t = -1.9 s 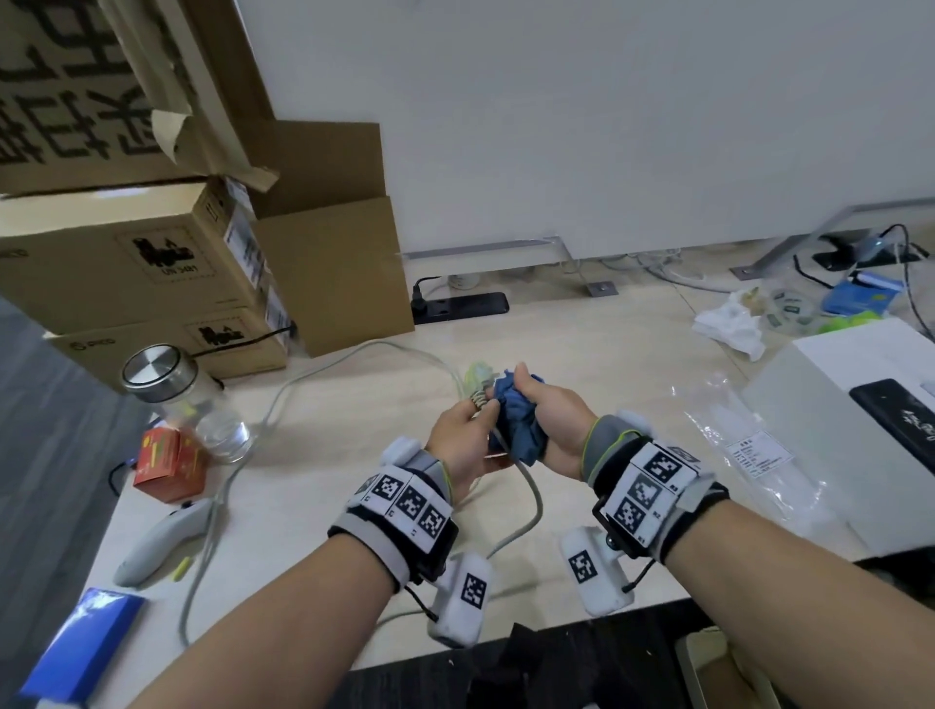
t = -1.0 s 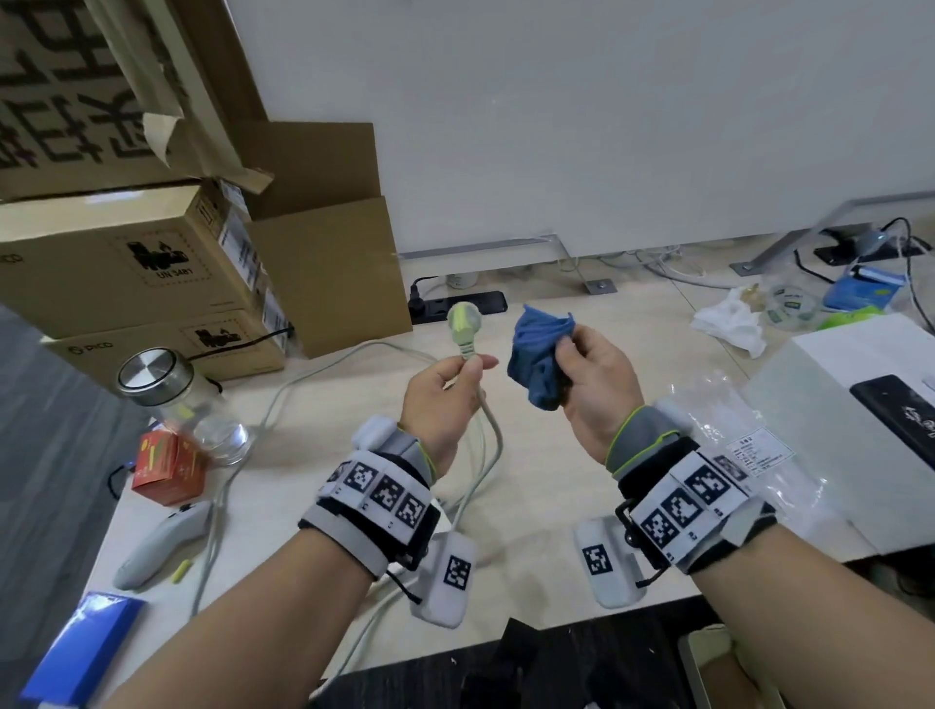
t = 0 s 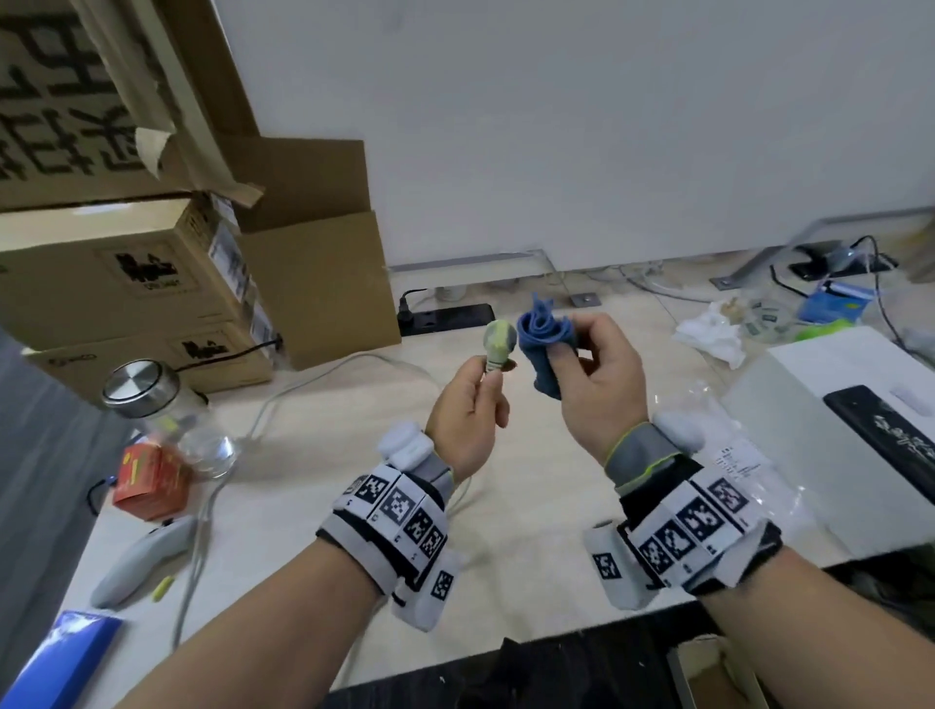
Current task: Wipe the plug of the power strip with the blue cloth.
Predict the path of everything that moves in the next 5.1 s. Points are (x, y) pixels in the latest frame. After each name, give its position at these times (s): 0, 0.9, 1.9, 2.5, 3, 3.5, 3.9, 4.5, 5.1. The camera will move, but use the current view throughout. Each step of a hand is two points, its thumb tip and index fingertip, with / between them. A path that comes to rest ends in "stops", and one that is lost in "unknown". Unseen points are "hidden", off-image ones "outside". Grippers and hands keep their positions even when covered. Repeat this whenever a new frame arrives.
blue cloth: (544, 344) (500, 370) (522, 356) (505, 361) (534, 360) (559, 338) (568, 346) (531, 335) (554, 352)
pale green plug with grey cord: (500, 339) hidden hidden hidden hidden (538, 366) (519, 354) stops
left hand: (494, 369)/(515, 376) (507, 400)/(517, 400) (529, 398)/(529, 434) (523, 373)/(515, 430) (524, 385)/(535, 414) (545, 386)/(532, 413) (518, 380)/(502, 407) (520, 394)/(517, 393) (522, 365)/(527, 401)
right hand: (550, 337)/(549, 331) (504, 388)/(500, 356) (544, 350)/(542, 381) (540, 360)/(525, 385) (569, 320)/(552, 349) (552, 325)/(533, 349) (593, 303)/(544, 330) (539, 325)/(517, 339) (560, 324)/(530, 330)

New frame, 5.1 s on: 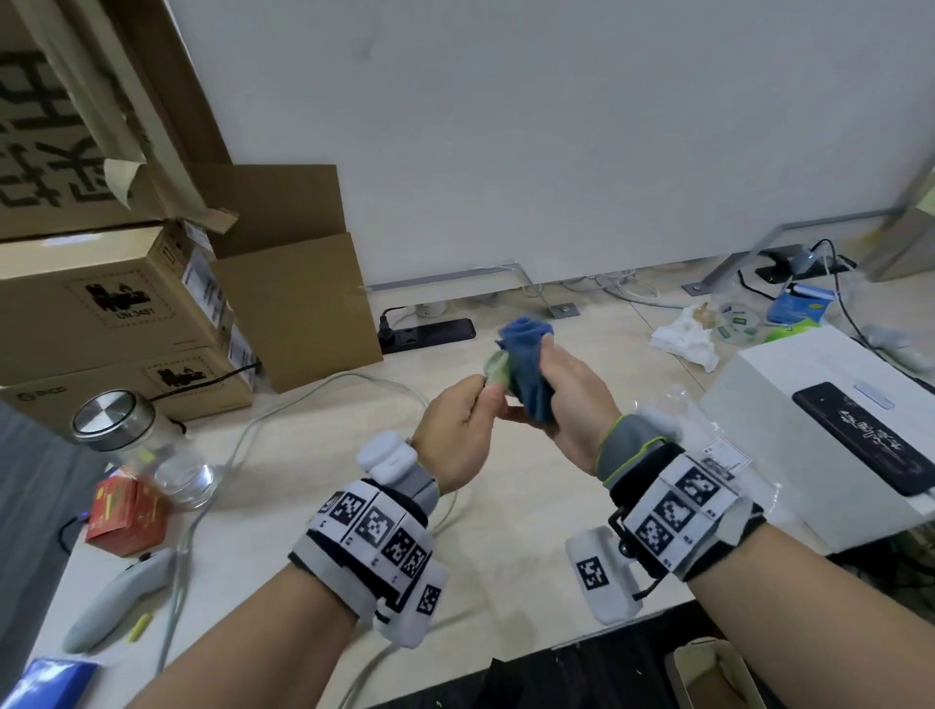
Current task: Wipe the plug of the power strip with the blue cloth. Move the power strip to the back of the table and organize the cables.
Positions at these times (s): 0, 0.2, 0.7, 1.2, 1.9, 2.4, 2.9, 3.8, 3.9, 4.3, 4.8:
blue cloth: (527, 365) (509, 365) (535, 372) (533, 371) (532, 353) (570, 412) (539, 460) (318, 507) (303, 513) (285, 509) (267, 513)
pale green plug with grey cord: (498, 368) (502, 371) (511, 377) (515, 381) (519, 381) (533, 442) (550, 455) (581, 478) stops
left hand: (496, 380)/(502, 415) (510, 391)/(520, 421) (508, 384)/(507, 424) (512, 386)/(506, 429) (539, 390)/(530, 425) (535, 463)/(535, 439) (523, 491)/(507, 460) (261, 521)/(277, 519) (248, 518)/(261, 519) (212, 517)/(216, 517) (199, 497)/(236, 495)
right hand: (532, 338)/(503, 344) (515, 344)/(496, 362) (544, 331)/(498, 357) (544, 338)/(503, 368) (539, 335)/(515, 347) (576, 399)/(567, 423) (540, 427)/(527, 459) (343, 465)/(329, 475) (319, 466)/(308, 473) (323, 469)/(324, 469) (253, 504)/(246, 507)

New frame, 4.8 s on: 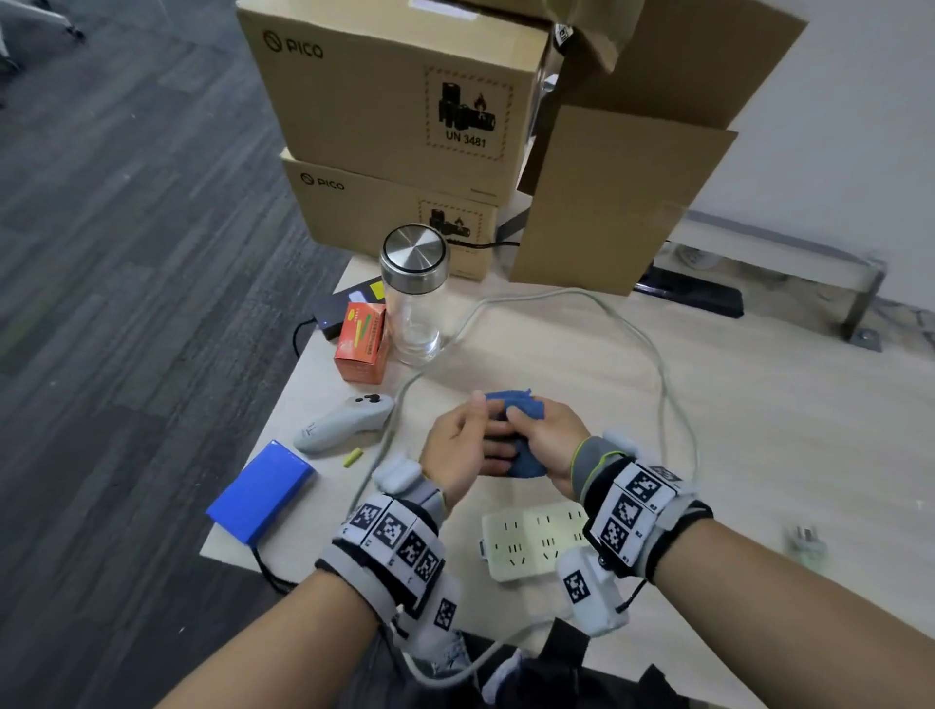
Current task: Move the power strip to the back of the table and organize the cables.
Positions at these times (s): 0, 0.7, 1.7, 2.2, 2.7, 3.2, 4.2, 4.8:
blue cloth: (517, 430) (448, 424) stops
white power strip: (538, 539) (538, 539) (634, 504) (753, 490) (813, 487) outside outside outside
left hand: (482, 392)/(514, 407) (396, 446)/(385, 434) (645, 543)/(631, 501) (777, 507)/(741, 470) (803, 522)/(830, 459) (650, 317)/(647, 296) (825, 470)/(819, 450) (728, 424)/(726, 418)
right hand: (506, 413)/(497, 412) (537, 466)/(542, 451) (746, 569)/(744, 537) (841, 576)/(837, 555) (835, 553)/(841, 466) outside outside (879, 435)/(927, 435)

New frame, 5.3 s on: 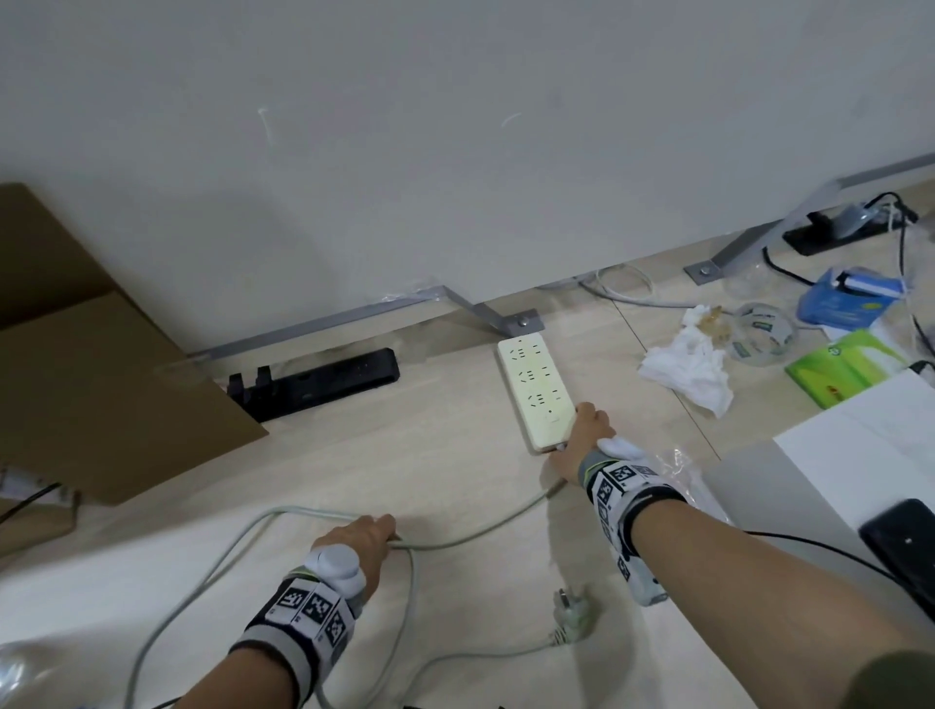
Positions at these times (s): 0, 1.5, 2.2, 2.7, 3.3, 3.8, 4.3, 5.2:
white power strip: (536, 390) (637, 543) (647, 615) (647, 615) (647, 615) (647, 615) (634, 582) (623, 596)
pale green plug with grey cord: (574, 614) (574, 614) (574, 614) (574, 614) (574, 614) (574, 614) (443, 547) (452, 542)
left hand: (386, 549)/(389, 536) (369, 461)/(381, 483) (448, 469)/(456, 454) (393, 479)/(392, 478) (454, 476)/(441, 467) (420, 664)/(435, 631) (373, 605)/(381, 569) (498, 625)/(495, 585)
right hand: (558, 453)/(578, 420) (578, 498)/(651, 467) (484, 408)/(472, 404) (493, 373)/(487, 325) (457, 437)/(464, 435) (469, 454)/(491, 458) (616, 536)/(631, 522) (657, 537)/(666, 511)

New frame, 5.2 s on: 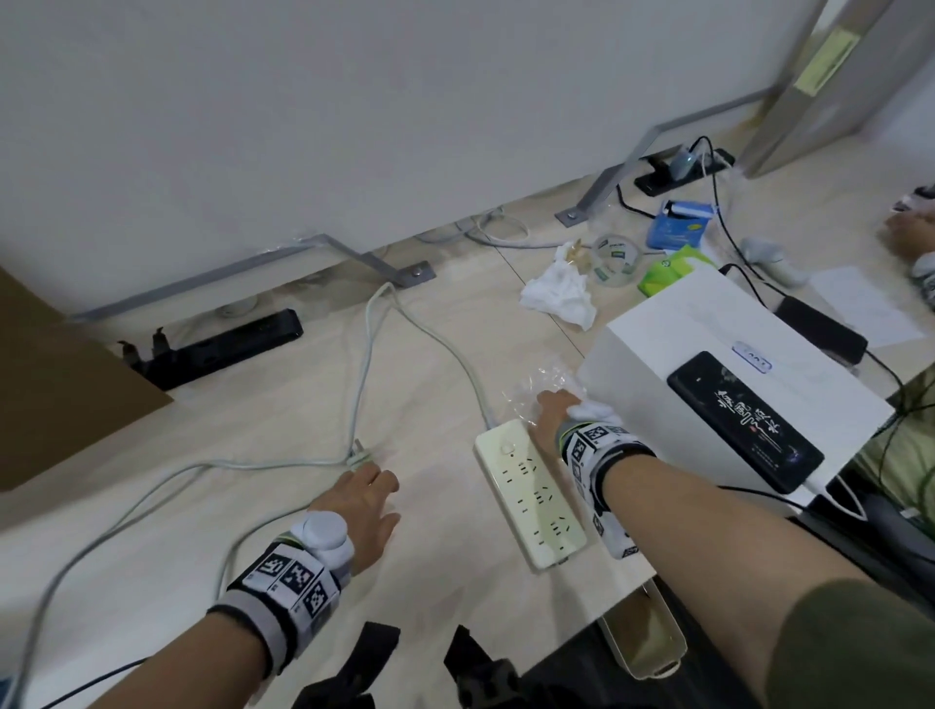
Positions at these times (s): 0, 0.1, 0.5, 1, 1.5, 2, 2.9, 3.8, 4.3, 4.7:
thin white cable tie: hidden hidden hidden hidden hidden (412, 254) (410, 252) (398, 266) stops
left hand: (400, 510)/(397, 482) (395, 502)/(392, 476) (391, 457)/(388, 437) (384, 368)/(377, 355) (376, 333)/(367, 319) (357, 300)/(348, 291) (371, 274)/(373, 284) (387, 286)/(388, 291) (390, 280)/(396, 290) (389, 279)/(394, 282)
right hand: (533, 424)/(541, 405) (533, 421)/(538, 409) (526, 419)/(537, 414) (515, 361)/(531, 368) (468, 244)/(459, 242) (443, 254)/(433, 247) (411, 259)/(411, 251) (405, 273)/(402, 277) (409, 280)/(404, 288) (411, 279)/(407, 286)

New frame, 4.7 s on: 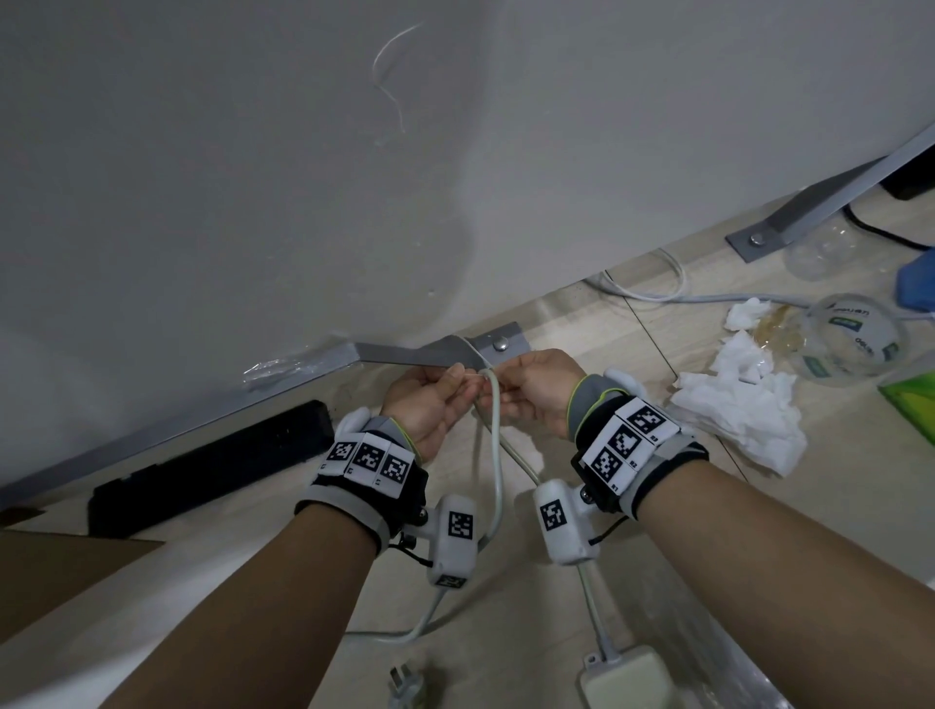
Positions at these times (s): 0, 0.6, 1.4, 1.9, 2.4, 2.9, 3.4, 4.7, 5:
thin white cable tie: (475, 352) (476, 351) (476, 348) (478, 348) (478, 348) (473, 352) (467, 356) (435, 360) (438, 366)
left hand: (458, 367)/(467, 373) (459, 371)/(460, 372) (455, 367)/(465, 364) (455, 368)/(469, 376) (456, 369)/(467, 370) (468, 361)/(493, 391) (409, 390)/(413, 400) (428, 368)/(420, 413) (437, 380)/(431, 386)
right hand: (493, 375)/(486, 381) (489, 363)/(479, 374) (491, 363)/(484, 371) (494, 359)/(483, 369) (491, 360)/(483, 369) (482, 370)/(493, 390) (481, 380)/(499, 399) (472, 444)/(477, 445) (476, 419)/(493, 431)

